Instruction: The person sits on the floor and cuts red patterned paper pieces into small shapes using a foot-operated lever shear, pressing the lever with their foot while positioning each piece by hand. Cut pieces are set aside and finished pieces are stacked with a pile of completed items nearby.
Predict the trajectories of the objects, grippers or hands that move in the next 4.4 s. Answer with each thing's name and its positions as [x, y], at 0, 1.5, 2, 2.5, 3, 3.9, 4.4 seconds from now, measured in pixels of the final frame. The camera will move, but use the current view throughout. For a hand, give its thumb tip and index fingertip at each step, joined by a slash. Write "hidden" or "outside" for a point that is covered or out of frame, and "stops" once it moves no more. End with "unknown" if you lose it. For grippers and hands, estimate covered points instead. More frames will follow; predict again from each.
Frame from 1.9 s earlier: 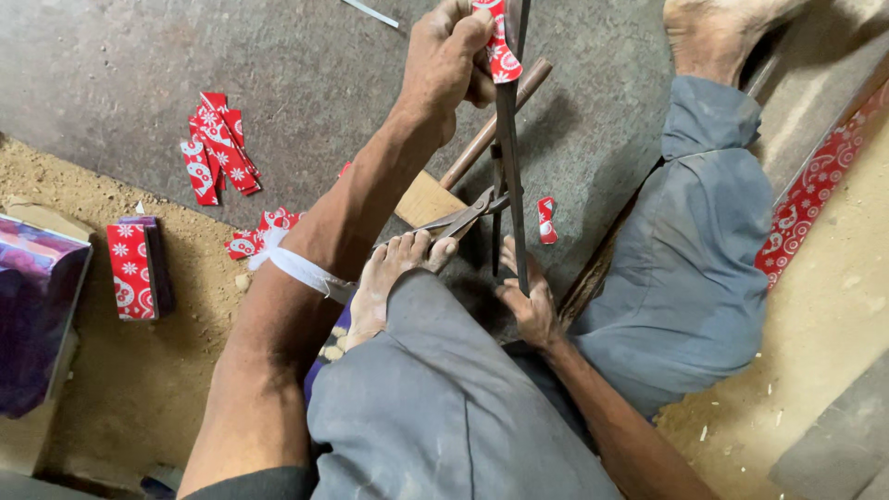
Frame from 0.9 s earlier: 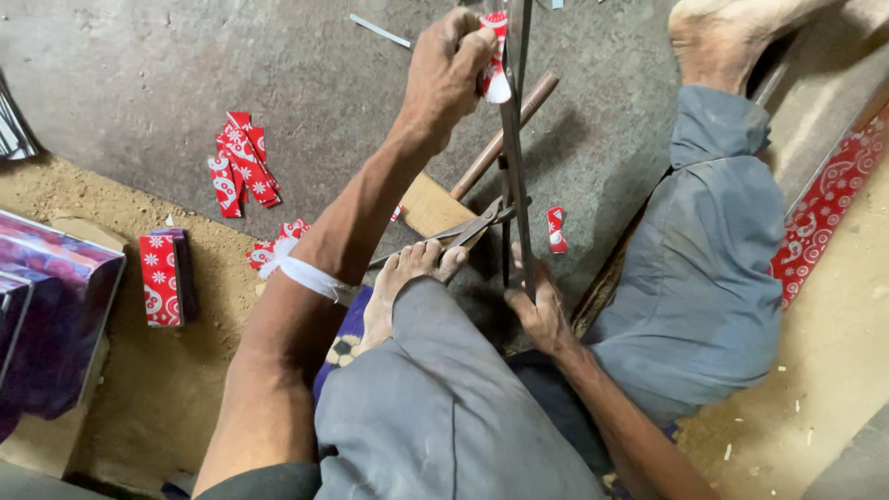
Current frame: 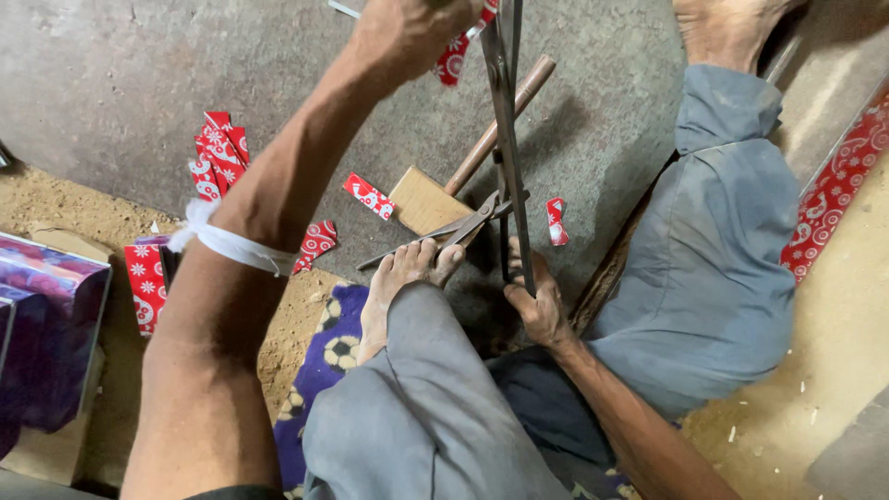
large metal shears: [501, 97] [494, 103] [483, 91] [465, 79] [482, 90] stops
red patterned cut paper piece: [463, 44] [476, 15] [474, 1] [469, 25] [490, 226] [485, 293] [546, 219]
left hand: outside/[470, 10] outside/[452, 14] outside/[456, 7] outside/[452, 15] [489, 215]/[497, 213] [477, 262]/[480, 273] [455, 244]/[452, 223]
right hand: [510, 291]/[515, 243] [504, 288]/[511, 243] [490, 275]/[494, 251] [473, 271]/[492, 223] [491, 261]/[485, 238] [491, 314]/[481, 305] [550, 235]/[555, 228]

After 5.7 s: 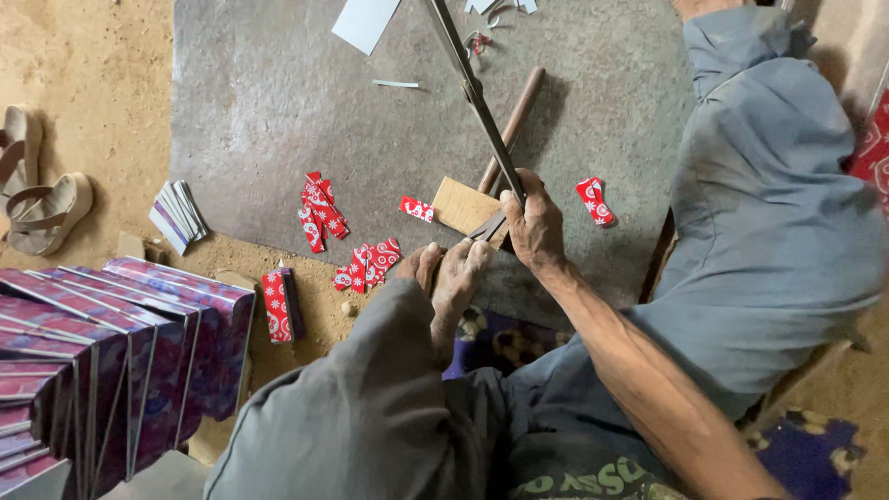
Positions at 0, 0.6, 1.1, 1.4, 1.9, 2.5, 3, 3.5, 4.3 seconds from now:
large metal shears: [475, 97] [452, 121] [474, 113] [479, 127] [469, 117] stops
wooden mallet: [482, 192] [482, 192] [480, 193] [484, 215] [474, 213] stops
red patterned paper strip: [417, 208] [417, 208] [417, 208] [417, 208] [417, 208] [408, 207] [423, 229] [429, 239] [428, 237]
bunch of red patterned paper strips: [314, 225] [314, 225] [314, 225] [314, 225] [314, 225] [314, 225] [314, 225] [353, 208] [370, 203]
loose pile of red patterned strips: [325, 204] [325, 204] [325, 204] [325, 204] [325, 204] [325, 204] [325, 204] [358, 190] [378, 181]
left hand: [462, 268]/[463, 263] [494, 255]/[495, 243] [460, 233]/[464, 184] [464, 252]/[478, 213] [354, 226]/[341, 209] [364, 279]/[342, 268] [317, 229]/[293, 228] [348, 220]/[340, 197] [369, 213]/[356, 193]
right hand: [509, 192]/[514, 174] [503, 215]/[502, 195] [505, 205]/[512, 185] [507, 214]/[516, 191] [503, 205]/[516, 169] [421, 232]/[405, 213] [424, 232]/[415, 199] [428, 233]/[422, 206] [424, 230]/[422, 199]

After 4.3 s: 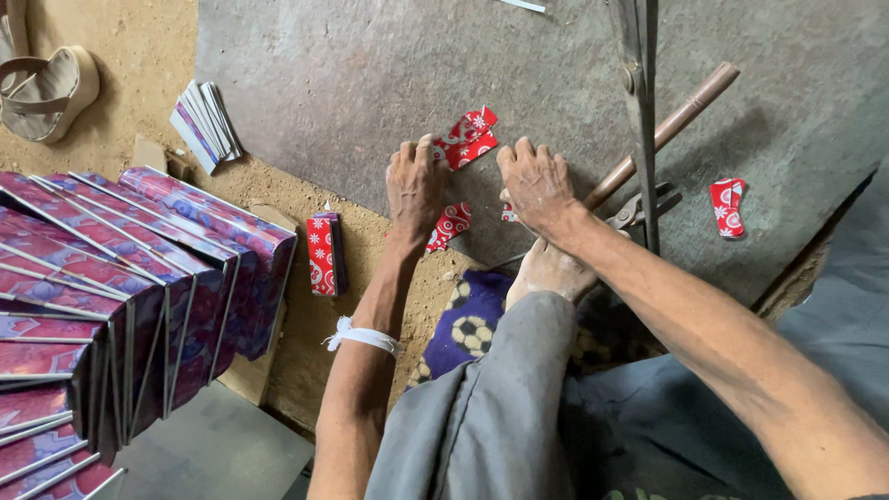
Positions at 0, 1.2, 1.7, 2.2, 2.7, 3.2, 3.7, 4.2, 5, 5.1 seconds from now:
red patterned paper strip: [508, 208] hidden [528, 212] [538, 203] [562, 183] [558, 201] [561, 206] hidden hidden hidden
bunch of red patterned paper strips: [444, 153] [439, 173] [481, 172] [537, 174] [534, 184] [539, 193] [545, 196] [552, 206] [559, 224] [569, 222]
left hand: [442, 165]/[430, 138] [434, 183]/[433, 172] [488, 192]/[493, 173] [521, 197]/[528, 182] [514, 191]/[526, 178] [520, 197]/[520, 180] [514, 197]/[522, 188] [544, 210]/[546, 189] [545, 198]/[545, 158] [553, 201]/[558, 168]
right hand: [503, 196]/[511, 160] [524, 173]/[519, 164] [541, 184]/[538, 164] [554, 187]/[554, 178] [580, 174]/[583, 186] [580, 179]/[581, 186] [571, 185]/[571, 167] [553, 189]/[546, 170] [578, 299]/[576, 238] [580, 277]/[582, 231]

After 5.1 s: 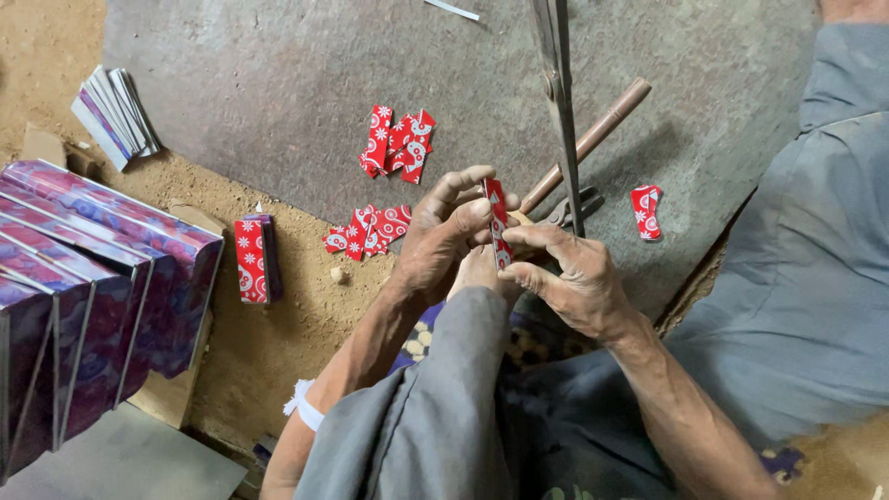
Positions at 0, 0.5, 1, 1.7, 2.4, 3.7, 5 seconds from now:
large metal shears: [558, 94] [558, 94] [558, 94] [558, 94] [558, 94] [558, 94] [580, 91]
bunch of red patterned paper strips: [497, 222] [505, 217] [528, 229] [549, 219] [726, 121] [590, 177] [512, 4]
left hand: [481, 202]/[487, 170] [506, 220]/[508, 175] [525, 229]/[529, 186] [533, 213]/[545, 193] [595, 240]/[597, 204] [582, 170]/[582, 176] outside
right hand: [507, 275]/[508, 231] [511, 258]/[510, 232] [546, 244]/[532, 218] [550, 266]/[570, 208] [734, 147]/[739, 138] [621, 207]/[613, 205] [592, 284]/[594, 253]

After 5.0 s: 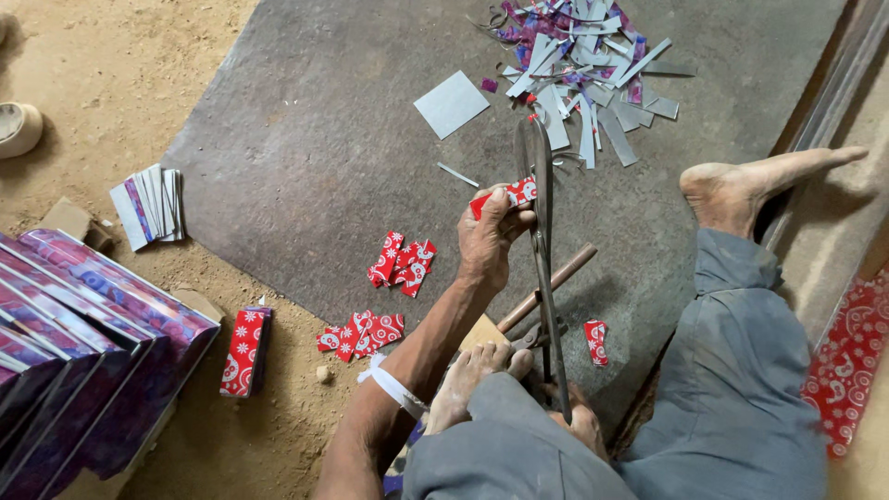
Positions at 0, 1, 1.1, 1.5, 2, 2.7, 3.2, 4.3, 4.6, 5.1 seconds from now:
bunch of red patterned paper strips: [506, 199] [507, 201] [506, 202] [508, 201] [509, 201] [509, 217] [507, 207] [511, 195] [520, 184] [524, 181]
left hand: [497, 194]/[507, 189] [501, 197]/[509, 193] [502, 197]/[510, 193] [503, 196]/[511, 196] [505, 196]/[514, 195] [504, 214]/[514, 216] [504, 198]/[514, 208] [505, 198]/[512, 206] [514, 184]/[514, 195] [521, 201]/[511, 166]

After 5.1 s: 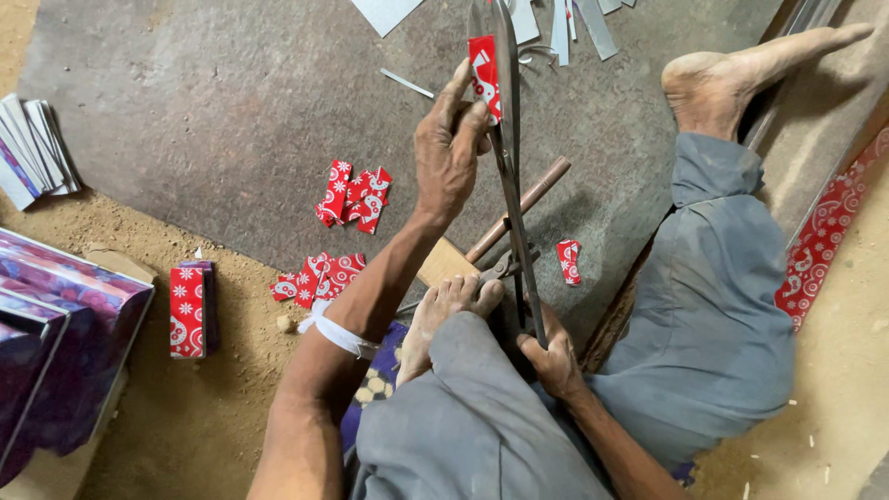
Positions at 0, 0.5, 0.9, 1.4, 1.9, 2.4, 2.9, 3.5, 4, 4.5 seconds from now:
bunch of red patterned paper strips: [485, 81] [489, 77] [489, 77] [489, 75] [494, 107] [495, 104] [494, 103] [498, 114] stops
left hand: [482, 107]/[467, 60] [479, 103]/[476, 59] [481, 103]/[479, 59] [484, 62]/[482, 71] [482, 95]/[494, 100] [483, 98]/[497, 97] [477, 86]/[486, 102] [481, 97]/[495, 108] [482, 96]/[498, 104] [482, 105]/[494, 116]
right hand: [525, 338]/[528, 298] [521, 332]/[521, 294] [518, 319]/[521, 303] [520, 322]/[528, 290] [527, 337]/[527, 300] [527, 329]/[528, 292] [525, 321]/[527, 289] [530, 336]/[538, 296] [520, 328]/[529, 286] [529, 330]/[537, 287]

